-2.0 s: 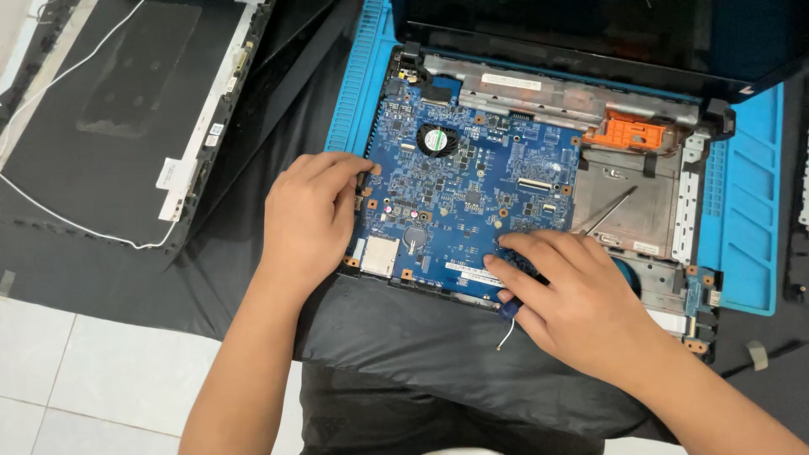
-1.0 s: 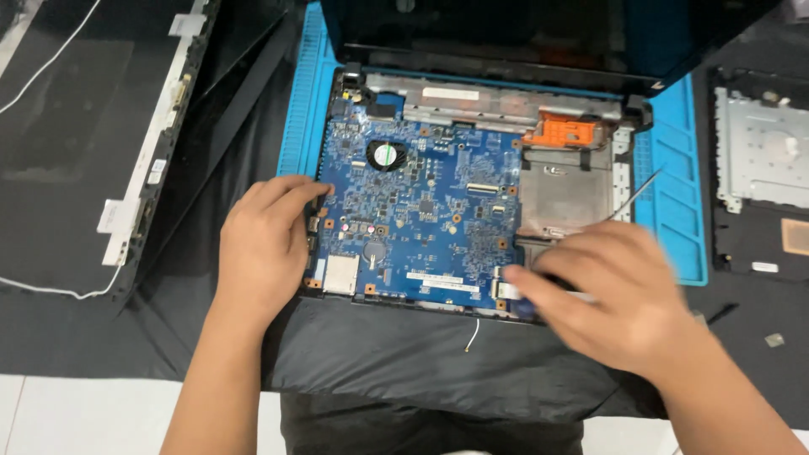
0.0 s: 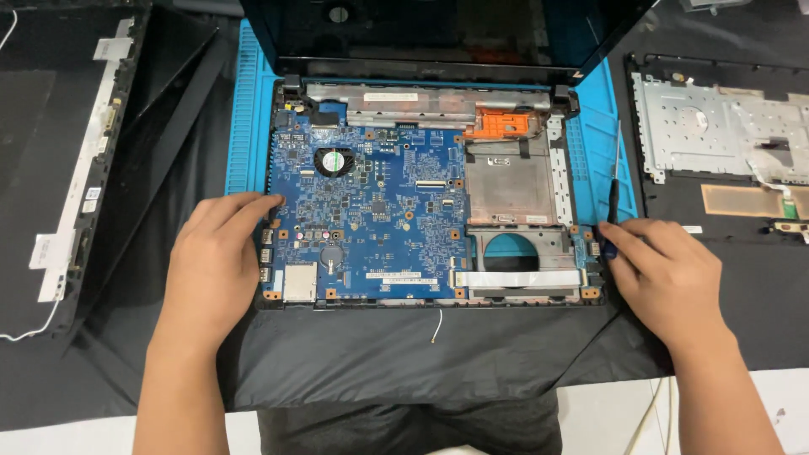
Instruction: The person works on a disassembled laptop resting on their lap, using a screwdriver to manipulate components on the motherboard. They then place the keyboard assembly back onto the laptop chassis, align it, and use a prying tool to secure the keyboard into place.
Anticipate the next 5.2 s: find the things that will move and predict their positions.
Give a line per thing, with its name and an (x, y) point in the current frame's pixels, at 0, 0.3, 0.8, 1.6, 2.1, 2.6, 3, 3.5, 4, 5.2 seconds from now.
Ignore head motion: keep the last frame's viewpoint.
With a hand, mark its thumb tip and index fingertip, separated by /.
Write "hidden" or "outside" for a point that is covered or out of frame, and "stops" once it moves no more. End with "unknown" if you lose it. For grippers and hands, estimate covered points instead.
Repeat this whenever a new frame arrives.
screwdriver with black and blue handle: (614, 192) (611, 189) (598, 181) stops
open laptop with exposed blue motherboard: (431, 164) (431, 164) (431, 164) (431, 164) (422, 154) (425, 146) (430, 147) (438, 142) (435, 141) (432, 158)
left hand: (245, 231)/(275, 198) (246, 231)/(274, 197) (422, 298)/(407, 223) (270, 296)/(284, 262) (253, 301)/(270, 252) (363, 292)/(363, 207) (390, 296)/(385, 204) (211, 294)/(246, 230) (252, 129)/(236, 59) (284, 65)/(253, 12)
right hand: (617, 248)/(605, 227) (617, 244)/(603, 224) (618, 248)/(603, 226) (563, 322)/(573, 255) (558, 293)/(543, 258) (589, 270)/(558, 246) (585, 279)/(556, 251) (588, 272)/(558, 249) (588, 272)/(558, 246) (557, 312)/(544, 273)

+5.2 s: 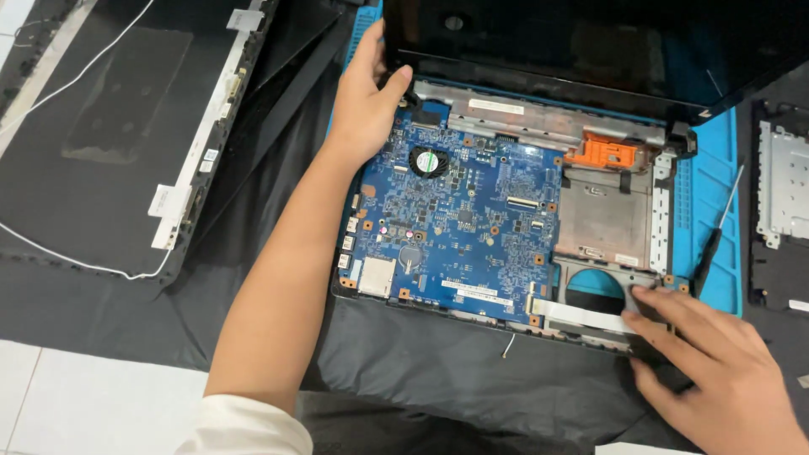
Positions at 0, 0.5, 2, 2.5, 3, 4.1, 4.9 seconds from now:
screwdriver with black and blue handle: (718, 231) (731, 228) (779, 273) hidden hidden (606, 182) (585, 152)
left hand: (407, 71)/(392, 21) (411, 82)/(401, 26) (386, 66)/(390, 13) (400, 124)/(395, 16) (404, 120)/(400, 16) (413, 118)/(389, 15) (513, 229)/(529, 220)
right hand: (639, 360)/(633, 317) (710, 259)/(723, 243) (774, 317)/(776, 304) unknown

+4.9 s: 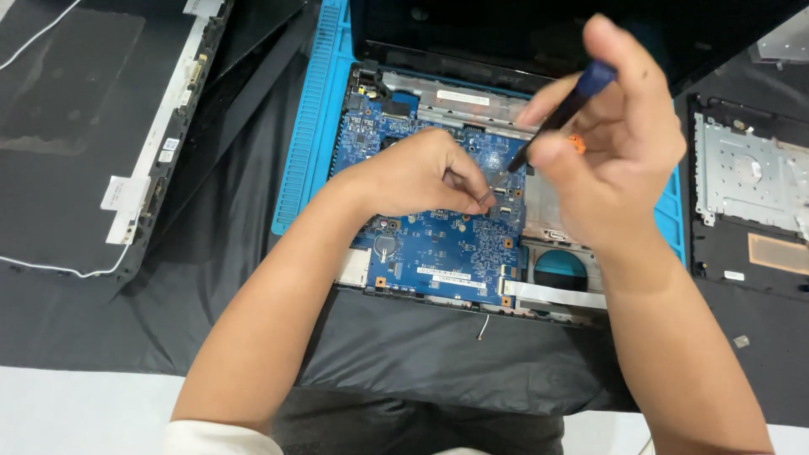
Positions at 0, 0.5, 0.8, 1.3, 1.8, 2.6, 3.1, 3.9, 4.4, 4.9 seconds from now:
screwdriver with black and blue handle: (541, 134) (529, 144) (538, 148) (538, 148) (540, 144) (538, 137) (536, 143) (650, 95) (645, 96) (643, 98)
left hand: (476, 214)/(491, 204) (489, 194)/(501, 185) (489, 205)/(497, 190) (492, 198)/(512, 184) (487, 206)/(498, 198) (487, 213)/(487, 203) (482, 217)/(504, 198) (448, 218)/(458, 209) (451, 213)/(449, 217) (460, 224)/(450, 216)
right hand: (549, 121)/(599, 33) (525, 146)/(560, 49) (539, 140)/(547, 47) (561, 126)/(574, 58) (572, 115)/(585, 53) (568, 121)/(601, 43) (545, 126)/(561, 61) (721, 68)/(706, 70) (703, 71)/(693, 67) (700, 65)/(691, 64)

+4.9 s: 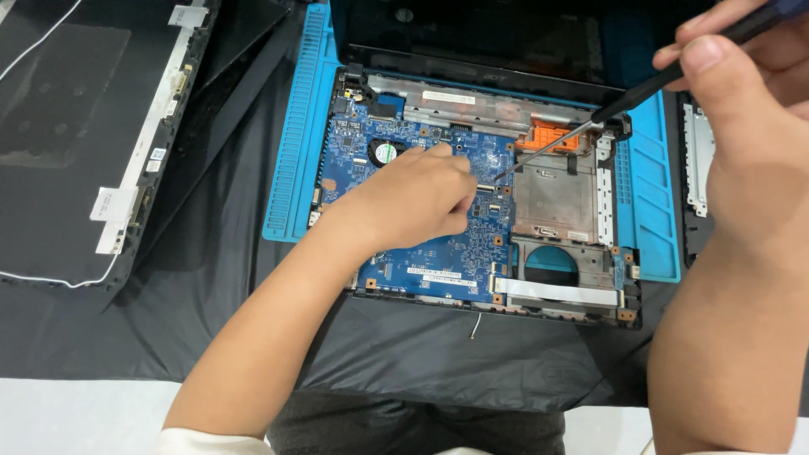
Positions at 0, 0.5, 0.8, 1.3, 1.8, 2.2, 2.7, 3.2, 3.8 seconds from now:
screwdriver with black and blue handle: (642, 91) (654, 90) (648, 87) (641, 81) (634, 75) (621, 62) (547, 16) (363, 28) (350, 30)
tiny screw: hidden (473, 168) (476, 159) (471, 151) (471, 146) (464, 141) hidden hidden hidden
left hand: (458, 222)/(448, 214) (468, 167)/(460, 157) (465, 155)/(457, 142) (461, 154)/(451, 141) (459, 147)/(451, 136) (455, 141)/(446, 131) (341, 62)/(335, 65) (341, 85)/(334, 76) (342, 85)/(337, 77)
right hand: (701, 56)/(692, 55) (778, 59)/(744, 55) (793, 54)/(746, 56) unknown

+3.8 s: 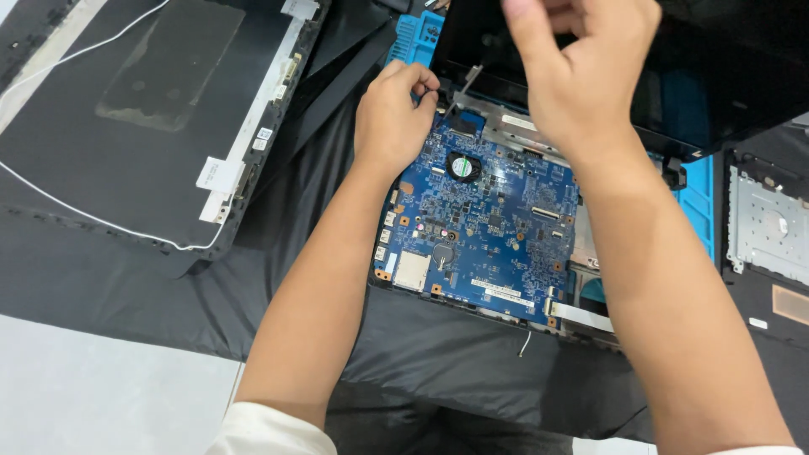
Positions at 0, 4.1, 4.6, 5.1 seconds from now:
screwdriver with black and blue handle: (488, 53) hidden (663, 89) (794, 285)
left hand: (434, 96)/(432, 88) (431, 96)/(438, 84) (439, 110)/(443, 88) (445, 117)/(450, 84)

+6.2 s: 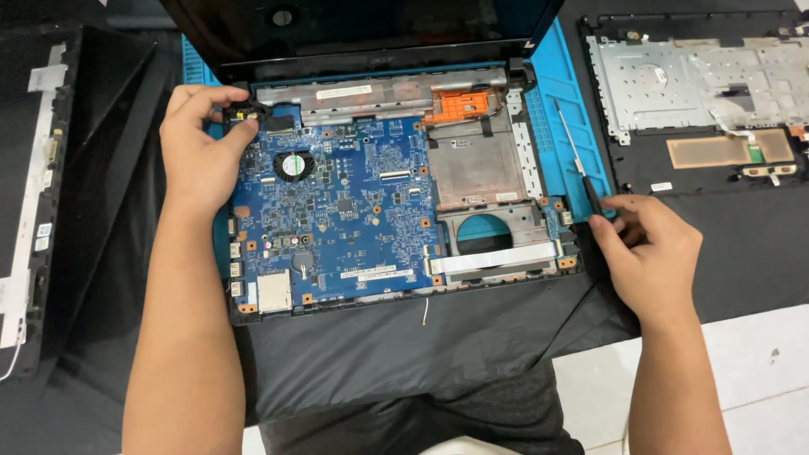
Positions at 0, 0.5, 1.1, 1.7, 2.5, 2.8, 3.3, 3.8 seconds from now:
left hand: (253, 125)/(241, 96) (251, 125)/(243, 99) (248, 122)/(243, 100) (287, 201)/(272, 152) (189, 66)/(160, 21) (231, 53)/(224, 21) (240, 53)/(230, 18) (241, 66)/(226, 26)
right hand: (596, 217)/(609, 204) (561, 278)/(563, 237) (548, 283)/(558, 252) (552, 274)/(548, 229) (561, 260)/(566, 216) (567, 257)/(559, 226) (552, 262)/(540, 228) (554, 266)/(540, 224)

